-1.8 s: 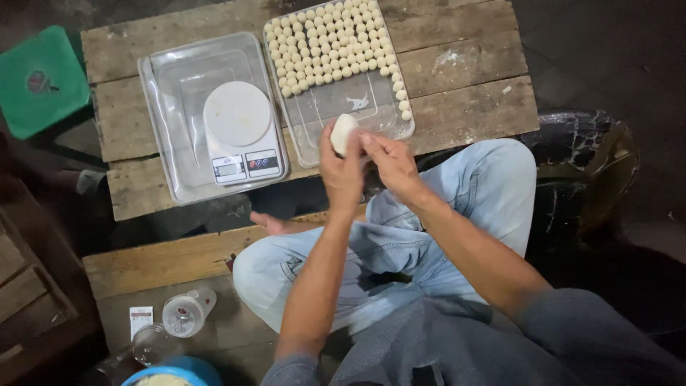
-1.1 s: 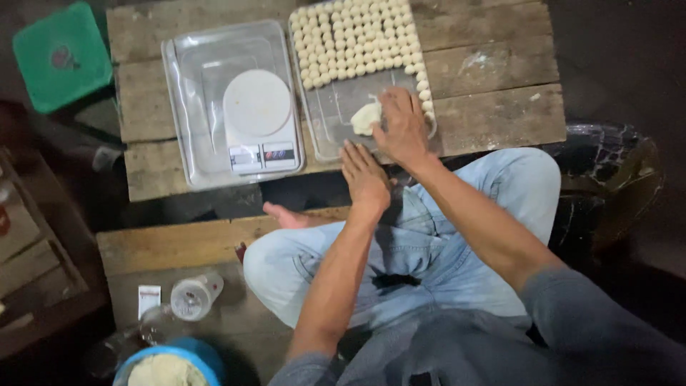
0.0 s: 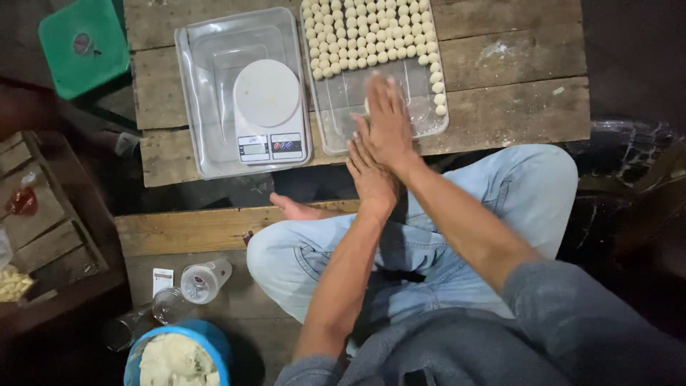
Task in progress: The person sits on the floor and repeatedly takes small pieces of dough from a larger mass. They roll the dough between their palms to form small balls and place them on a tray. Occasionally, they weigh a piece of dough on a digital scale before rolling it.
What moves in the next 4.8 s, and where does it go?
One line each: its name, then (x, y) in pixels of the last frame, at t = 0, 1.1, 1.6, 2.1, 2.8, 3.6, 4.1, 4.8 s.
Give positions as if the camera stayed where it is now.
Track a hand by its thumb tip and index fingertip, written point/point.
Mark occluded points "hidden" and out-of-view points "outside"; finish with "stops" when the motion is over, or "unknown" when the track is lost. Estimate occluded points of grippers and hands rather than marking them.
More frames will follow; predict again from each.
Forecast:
large dough lump: (372, 106) hidden hidden hidden (354, 115) (362, 111) (386, 105) (366, 106)
left hand: (387, 161)/(366, 138) (386, 157)/(335, 136) (395, 160)/(336, 137) (401, 162)/(336, 136) (371, 147)/(341, 137) (360, 150)/(340, 134) stops
right hand: (352, 116)/(363, 81) (338, 131)/(332, 113) (342, 124)/(328, 93) (344, 101)/(340, 70) (340, 145)/(333, 122) (362, 154)/(360, 135) (377, 133)/(392, 96) (355, 104)/(359, 87)

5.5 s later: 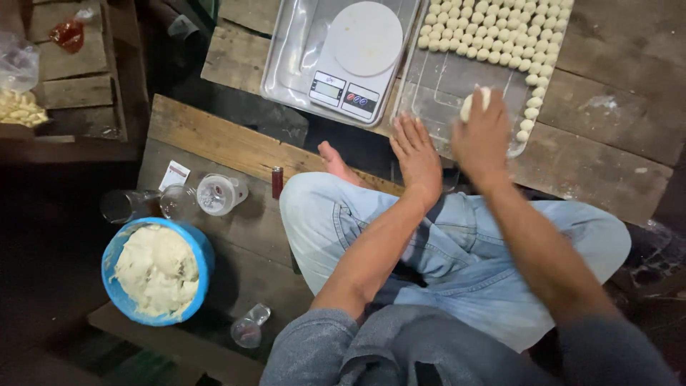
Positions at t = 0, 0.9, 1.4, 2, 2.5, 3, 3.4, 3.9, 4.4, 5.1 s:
large dough lump: (475, 105) (479, 130) (479, 130) (479, 130) (472, 106) hidden hidden hidden (462, 87) (471, 68)
small dough piece: hidden hidden hidden hidden hidden (481, 105) (479, 109) (485, 103) (500, 75) (449, 60)
left hand: (423, 141)/(417, 118) (444, 168)/(420, 141) (462, 225)/(458, 223) (467, 156)/(464, 114) (475, 127)/(472, 86) (481, 111)/(485, 84) (468, 98)/(484, 79) (444, 114)/(482, 72) (475, 112)/(455, 62) (447, 61)/(447, 52)
right hand: (458, 115)/(472, 93) (474, 180)/(483, 161) (524, 340)/(523, 330) (536, 115)/(536, 110) (474, 115)/(476, 98) (482, 107)/(483, 99) (480, 106)/(483, 103) (490, 105)/(492, 99) (511, 82)/(509, 73) (510, 73)/(507, 55)

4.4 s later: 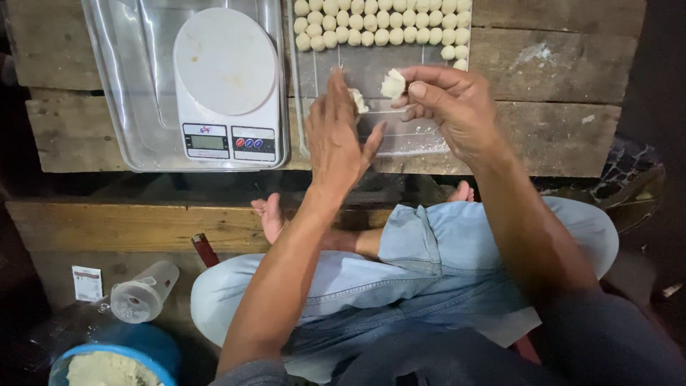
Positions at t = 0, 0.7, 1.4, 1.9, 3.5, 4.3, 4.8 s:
small dough piece: (393, 84) (324, 84) (244, 77) (364, 95) (375, 103) hidden hidden
left hand: (382, 122)/(336, 74) (321, 87)/(317, 74) (227, 74)/(206, 62) (360, 98)/(352, 90) (373, 102)/(369, 98) (342, 140)/(374, 94) (401, 163)/(395, 138)
right hand: (409, 91)/(403, 77) (401, 87)/(393, 59) (393, 91)/(391, 77) (368, 122)/(373, 94) (376, 113)/(381, 96) (374, 172)/(357, 107) (349, 141)/(337, 93)

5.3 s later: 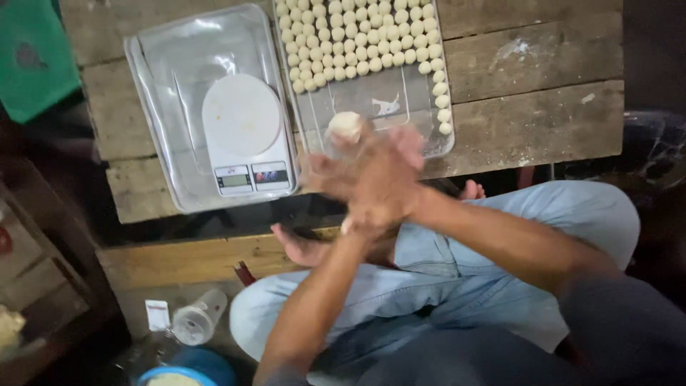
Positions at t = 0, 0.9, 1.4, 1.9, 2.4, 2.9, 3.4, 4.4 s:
small dough piece: hidden hidden hidden hidden hidden (356, 125) (360, 112) (244, 119)
left hand: (386, 187)/(379, 168) (357, 145)/(358, 117) (312, 108)/(308, 95) (303, 110)/(289, 99) (346, 154)/(325, 125) (345, 139)/(340, 111) (366, 133)/(327, 105) (237, 124)/(220, 113)
right hand: (328, 214)/(302, 165) (329, 201)/(298, 148) (380, 83)/(393, 37) (371, 96)/(373, 69) (355, 137)/(348, 107) (359, 131)/(356, 123) (361, 113)/(358, 98) (358, 109)/(353, 100)

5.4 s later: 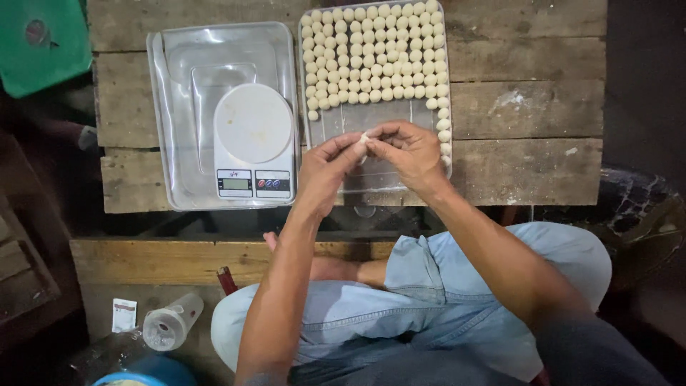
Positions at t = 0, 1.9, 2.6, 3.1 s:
left hand: (362, 147)/(358, 135) (397, 188)/(405, 190) (354, 211)/(351, 144) (379, 166)/(390, 161)
right hand: (366, 144)/(371, 130) (374, 172)/(413, 162) (356, 200)/(354, 135) (371, 174)/(376, 106)

